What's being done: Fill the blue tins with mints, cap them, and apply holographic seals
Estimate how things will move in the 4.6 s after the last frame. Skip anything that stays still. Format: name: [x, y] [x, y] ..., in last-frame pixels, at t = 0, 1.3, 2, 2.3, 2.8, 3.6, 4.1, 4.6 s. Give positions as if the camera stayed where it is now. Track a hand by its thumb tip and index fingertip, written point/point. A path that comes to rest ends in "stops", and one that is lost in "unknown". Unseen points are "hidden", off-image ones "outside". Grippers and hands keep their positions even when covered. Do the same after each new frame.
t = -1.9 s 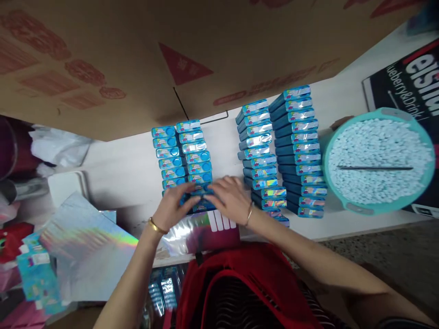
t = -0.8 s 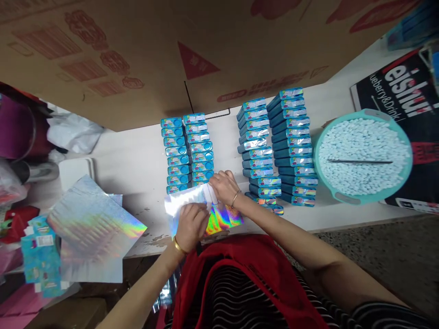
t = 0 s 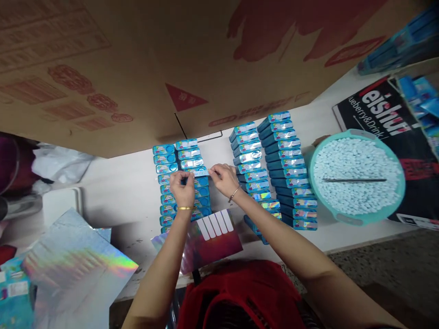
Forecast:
holographic seal sheet with white backing: [199, 241] [201, 253] [207, 258] [203, 251] [203, 251] [203, 251] [203, 257] [206, 264]
holographic seal strip: hidden hidden [197, 234] [204, 211] [203, 182] hidden hidden hidden
left hand: [191, 173]/[190, 177] [190, 225]/[193, 221] [190, 242]/[184, 244] [196, 209]/[190, 212] [195, 181]/[194, 184] [191, 200]/[196, 192] [192, 234]/[197, 231] [192, 266]/[189, 269]
right hand: [210, 171]/[211, 177] [199, 222]/[201, 225] [209, 225]/[202, 215] [213, 212]/[213, 217] [212, 180]/[213, 186] [220, 186]/[214, 179] [202, 226]/[203, 230] [203, 230]/[200, 225]

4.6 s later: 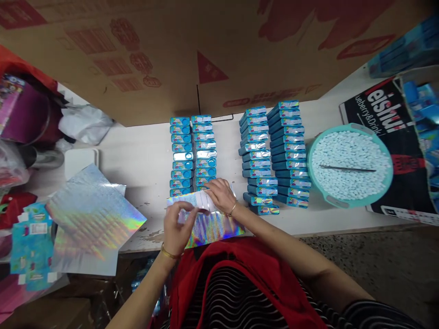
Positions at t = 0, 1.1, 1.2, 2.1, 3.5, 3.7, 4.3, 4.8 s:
holographic seal strip: [202, 210] [208, 158] [207, 158] hidden hidden hidden hidden hidden
left hand: [197, 209]/[193, 211] [204, 161]/[197, 156] [203, 161]/[195, 156] [195, 203]/[198, 199] [205, 170]/[203, 173] [206, 170]/[204, 172] [197, 173]/[194, 170] [193, 210]/[195, 209]
right hand: [207, 190]/[204, 188] [219, 163]/[218, 158] [219, 166]/[216, 158] [206, 199]/[207, 203] [221, 170]/[220, 174] [220, 169]/[218, 173] [222, 182]/[218, 181] [205, 203]/[204, 208]

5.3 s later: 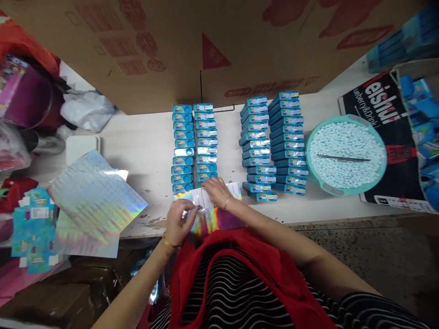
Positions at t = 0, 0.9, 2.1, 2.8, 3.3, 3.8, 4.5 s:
holographic seal sheet with white backing: [209, 208] [209, 200] [209, 200] [215, 204] [214, 201] [222, 214] [222, 214]
holographic seal strip: [199, 208] [212, 165] hidden hidden hidden hidden hidden
holographic seal strip: hidden hidden hidden hidden [193, 196] [215, 181] [213, 175]
left hand: [197, 207]/[195, 208] [207, 163]/[203, 167] [198, 171]/[195, 169] [191, 187]/[195, 184] [191, 200]/[186, 201] [210, 180]/[204, 184] [207, 175]/[205, 177]
right hand: [203, 186]/[201, 188] [219, 162]/[221, 169] [215, 171]/[214, 169] [200, 180]/[201, 185] [204, 183]/[204, 186] [223, 178]/[223, 184] [221, 174]/[222, 179]

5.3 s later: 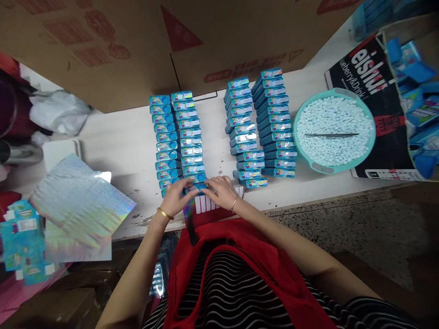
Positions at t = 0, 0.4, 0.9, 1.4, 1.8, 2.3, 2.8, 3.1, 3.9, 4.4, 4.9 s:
holographic seal sheet with white backing: [213, 207] [215, 206] [250, 195] [267, 161] [265, 162] [265, 162] [265, 162] [262, 160] [261, 163] [260, 158] [259, 153]
holographic seal strip: hidden hidden hidden [205, 170] [202, 178] [198, 176] hidden hidden hidden hidden hidden
left hand: [197, 189]/[194, 183] [198, 190]/[201, 186] [223, 170]/[223, 169] [198, 171]/[191, 173] [195, 178]/[192, 180] [193, 177]/[190, 176] [193, 180]/[197, 174] [234, 137]/[235, 129] [237, 145]/[237, 146] unknown
right hand: [202, 189]/[203, 184] [206, 186]/[209, 193] [233, 158]/[238, 168] [238, 151]/[233, 148] [209, 176]/[212, 182] [207, 175]/[207, 179] [206, 183]/[203, 185] [251, 133]/[251, 127] [244, 137]/[248, 124] unknown

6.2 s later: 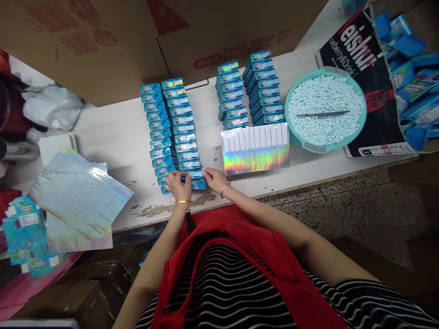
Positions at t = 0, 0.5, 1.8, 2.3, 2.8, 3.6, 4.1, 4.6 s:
holographic seal sheet with white backing: [255, 149] [255, 149] [232, 167] [207, 168] [209, 169] [220, 148] [219, 138] [240, 112]
left hand: [188, 174]/[187, 176] [185, 172]/[171, 171] [209, 102]/[192, 107] [159, 125]/[147, 127] [199, 132]/[189, 142] [230, 92]/[230, 93] [240, 90]/[239, 94] [208, 123]/[199, 128]
right hand: [203, 173]/[203, 179] [201, 179]/[196, 176] [221, 131]/[229, 145] [242, 107]/[243, 115] [228, 123]/[225, 132] [234, 93]/[231, 104] [243, 78]/[239, 94] [266, 92]/[259, 94]

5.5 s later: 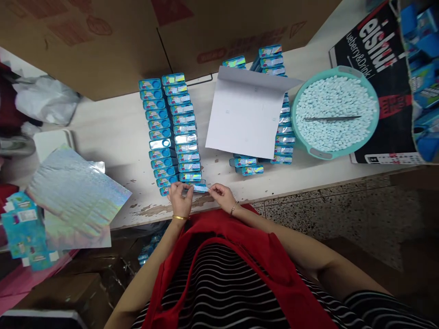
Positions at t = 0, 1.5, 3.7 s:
holographic seal sheet with white backing: [247, 113] [247, 113] [207, 144]
row of blue mint tins: [185, 134] [179, 143] [194, 76]
left hand: [192, 187]/[191, 189] [196, 187]/[196, 162] unknown
right hand: [209, 190]/[211, 194] [157, 104]/[157, 88] [223, 88]/[224, 101]

